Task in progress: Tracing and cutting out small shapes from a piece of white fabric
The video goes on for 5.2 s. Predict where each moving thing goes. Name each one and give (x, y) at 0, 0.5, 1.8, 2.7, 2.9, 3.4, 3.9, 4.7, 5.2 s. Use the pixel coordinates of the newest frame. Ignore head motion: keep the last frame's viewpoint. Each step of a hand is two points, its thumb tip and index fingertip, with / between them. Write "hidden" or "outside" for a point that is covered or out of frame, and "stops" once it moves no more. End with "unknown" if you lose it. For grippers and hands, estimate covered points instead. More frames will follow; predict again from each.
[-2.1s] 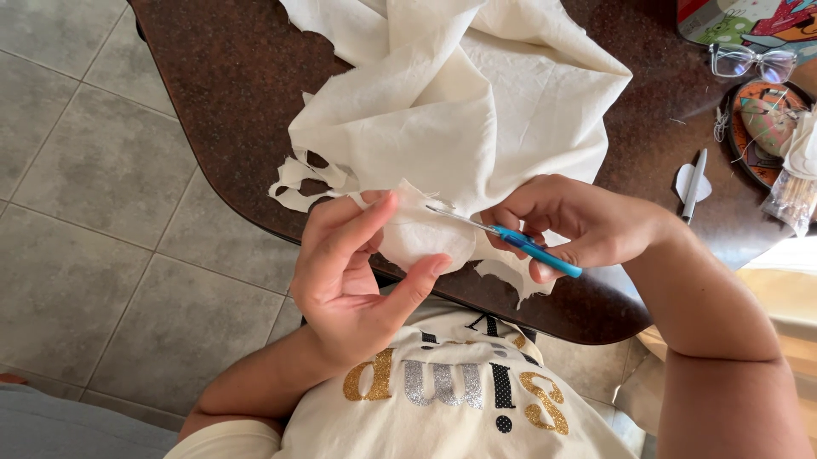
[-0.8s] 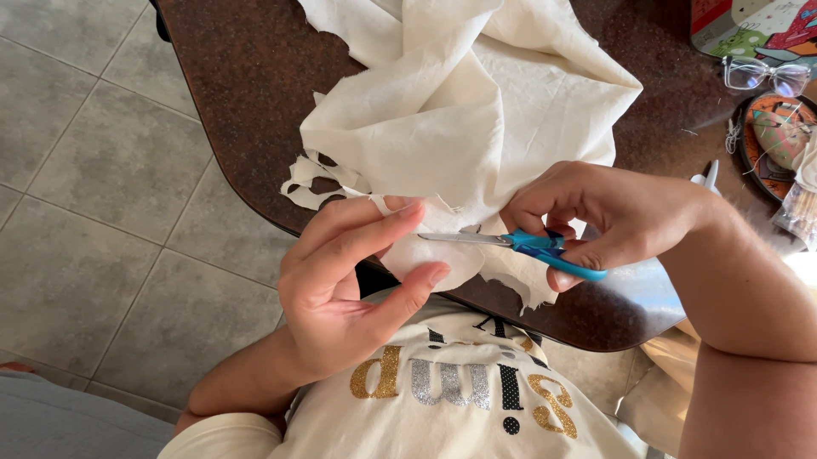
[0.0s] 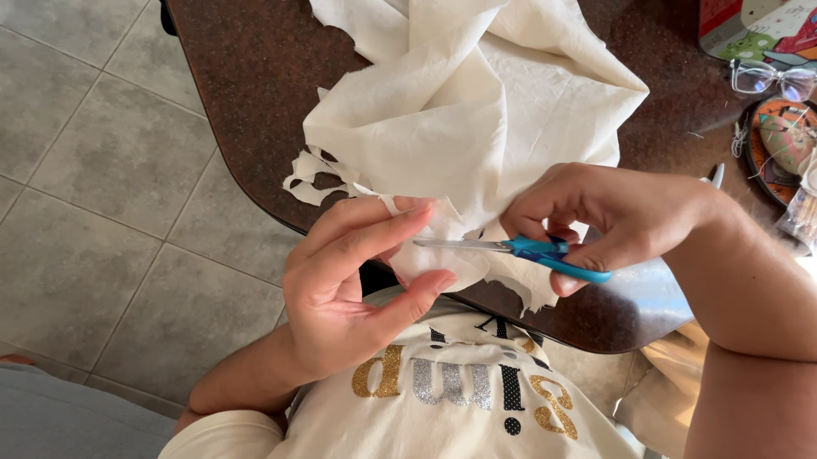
large white fabric sheet: (470, 105) (466, 108) (470, 105) (488, 114) (508, 107) (563, 116) (484, 131) (550, 117) (550, 117)
blue-handled scissors: (518, 247) (520, 252) (492, 255) (656, 207) (651, 237) (636, 228) stops
petal-shaped white fabric cutout: (443, 261) (423, 261) (452, 284) (344, 124) (365, 139) (531, 265) (338, 184) (513, 297) (653, 229)
left hand: (447, 274)/(418, 217) (440, 274)/(431, 239) (457, 274)/(430, 219) (374, 129)/(346, 73) (384, 137)/(358, 76) (619, 301)/(638, 271) (357, 157)/(354, 127) (593, 304)/(605, 272) (352, 147)/(357, 70)
right hand: (550, 292)/(578, 249) (549, 278)/(581, 252) (516, 297)/(547, 256) (637, 228)/(658, 249) (634, 261)/(655, 264) (622, 330)/(655, 248) (603, 240)/(622, 222) (601, 294)/(590, 281) (763, 187)/(721, 166)

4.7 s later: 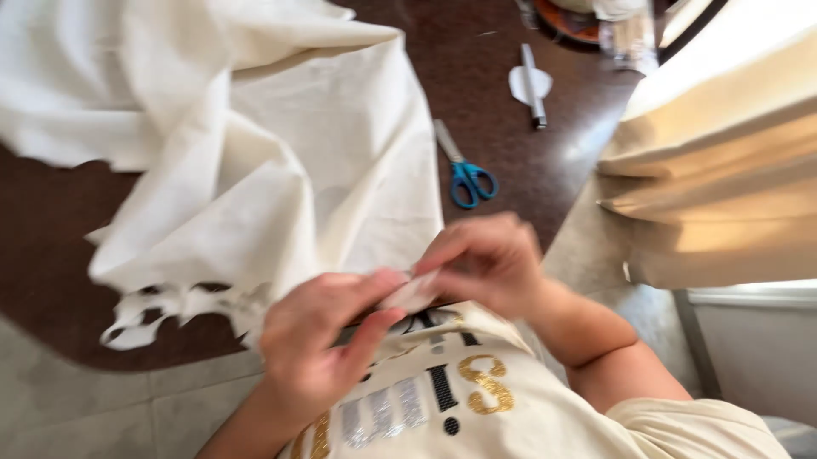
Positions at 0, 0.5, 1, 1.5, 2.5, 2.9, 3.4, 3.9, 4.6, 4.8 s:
large white fabric sheet: (262, 147) (262, 147) (241, 133) (245, 144) (250, 146) (258, 143) (227, 122) (223, 147) (271, 172) (272, 169)
blue-handled scissors: (462, 168) (462, 168) (462, 168) (462, 168) (483, 220) (481, 177) (506, 36) (506, 102) (519, 273) (502, 270)
petal-shaped white fabric cutout: (411, 293) (492, 157) (577, 14) (577, 14) (577, 14) (577, 14) (577, 14) (577, 14) hidden hidden
left hand: (398, 314)/(390, 279) (146, 278)/(98, 209) (52, 209)/(46, 187) (331, 235)/(318, 227) (328, 176)/(331, 164) (331, 203)/(363, 186) (325, 179)/(320, 162) (430, 296)/(437, 239) (412, 255)/(420, 213) (433, 273)/(427, 213)
right hand: (427, 281)/(421, 269) (542, 72)/(500, 73) (423, 182)/(426, 162) (521, 182)/(528, 179) (481, 233)/(472, 224) (468, 206)/(457, 188) (512, 83)/(474, 107) (500, 155)/(461, 161) (541, 305)/(539, 292) (518, 299)/(527, 288)

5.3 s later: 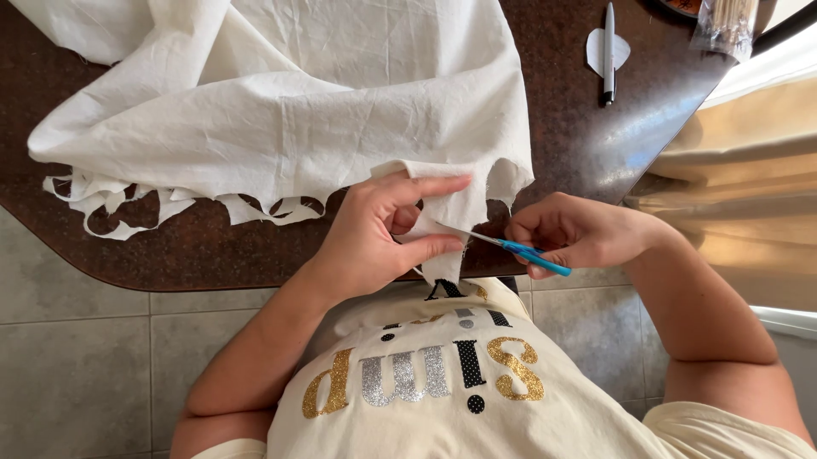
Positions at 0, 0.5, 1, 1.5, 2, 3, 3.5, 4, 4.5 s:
large white fabric sheet: (304, 105) (306, 107) (306, 109) (303, 112) (309, 109) (312, 124) (307, 119) (305, 122) (295, 116)
blue-handled scissors: (508, 245) (501, 246) (493, 249) (509, 272) (580, 156) (473, 315) (489, 274) (474, 283) (637, 160)
jagged white fabric scrap with a tail: (439, 252) (444, 261) (454, 271) (432, 224) (605, 64) stops
small curved white fabric scrap: hidden hidden hidden hidden hidden (427, 279) (387, 315) (387, 311) (553, 161)
left hand: (462, 247)/(464, 181) (468, 252)/(469, 185) (478, 265)/(483, 191) (460, 220)/(432, 144) (395, 177)/(385, 86) (421, 252)/(442, 223) (410, 274)/(438, 203) (413, 279)/(432, 190) (361, 206)/(346, 130)
right hand: (526, 273)/(542, 264) (518, 277)/(532, 265) (512, 280)/(503, 271) (510, 309)/(507, 285) (575, 192)/(587, 194) (494, 355)/(484, 331) (512, 291)/(522, 289) (489, 315)/(500, 300) (610, 189)/(598, 181)

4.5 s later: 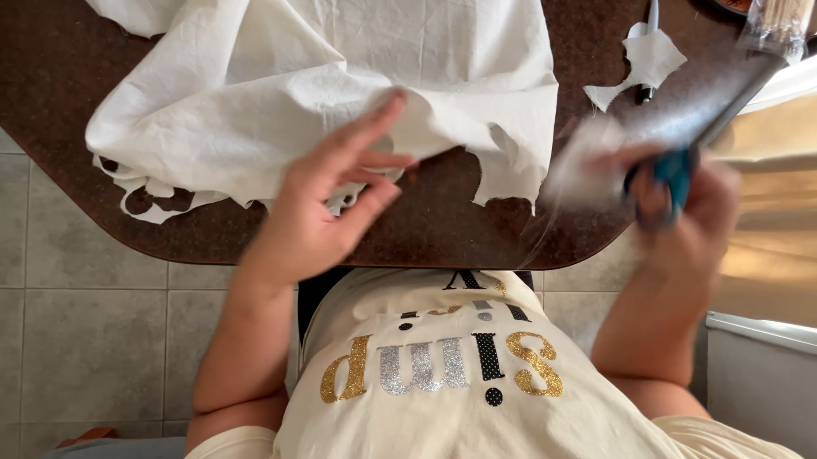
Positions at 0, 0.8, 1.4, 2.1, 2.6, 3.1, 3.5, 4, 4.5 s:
large white fabric sheet: (342, 96) (330, 42) outside (347, 56) (342, 107) (336, 122) (332, 135) (305, 131) (347, 107)
blue-handled scissors: (683, 159) (479, 72) (430, 47) (430, 276) (524, 242) (465, 245) (422, 259) (463, 244) (661, 80)
small curved white fabric scrap: (587, 159) (606, 18) stops
ragged white fabric strip: hidden (348, 120) (378, 83) (397, 232) (423, 278) (412, 280) (392, 287) (384, 284) (589, 114)
left hand: (397, 191)/(394, 111) (301, 119)/(314, 117) (365, 45)/(352, 53) (416, 203)/(427, 185) (430, 277)/(417, 272) (424, 307)/(415, 296) (422, 322)/(415, 315) (411, 321)/(415, 315) (399, 223)/(389, 197)
right hand: (652, 187)/(637, 180) (497, 98)/(508, 84) (420, 79)/(391, 72) (449, 290)/(450, 271) (540, 273)/(566, 253) (475, 265)/(510, 256) (432, 279)/(463, 265) (493, 298)/(461, 279) (639, 101)/(669, 95)

